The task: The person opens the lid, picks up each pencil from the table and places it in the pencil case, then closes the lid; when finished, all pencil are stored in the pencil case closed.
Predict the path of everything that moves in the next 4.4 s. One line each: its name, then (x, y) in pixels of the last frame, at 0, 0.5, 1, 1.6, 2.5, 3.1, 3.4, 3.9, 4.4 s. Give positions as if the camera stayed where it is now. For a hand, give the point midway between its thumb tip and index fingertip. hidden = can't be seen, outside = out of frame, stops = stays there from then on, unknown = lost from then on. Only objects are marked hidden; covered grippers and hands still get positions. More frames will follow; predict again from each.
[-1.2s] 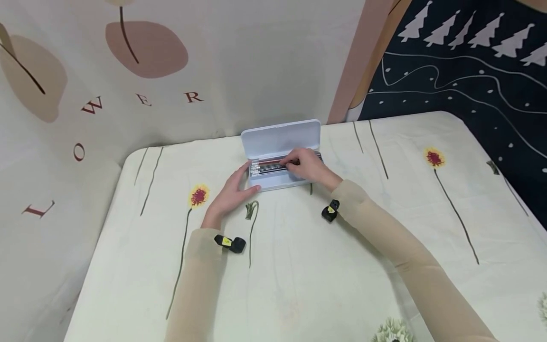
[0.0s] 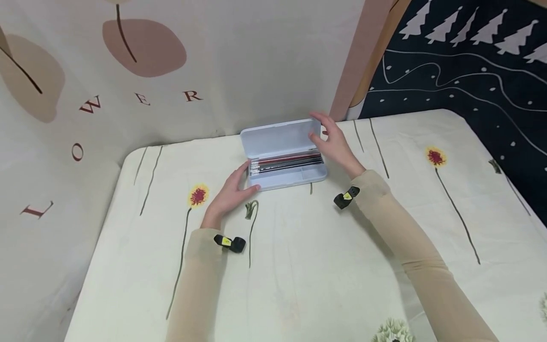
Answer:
left hand: (247, 172) (245, 171) (239, 163) (248, 159) (254, 168) (259, 172) unknown
right hand: (303, 123) (305, 129) (310, 138) (311, 149) (301, 163) (292, 169) stops

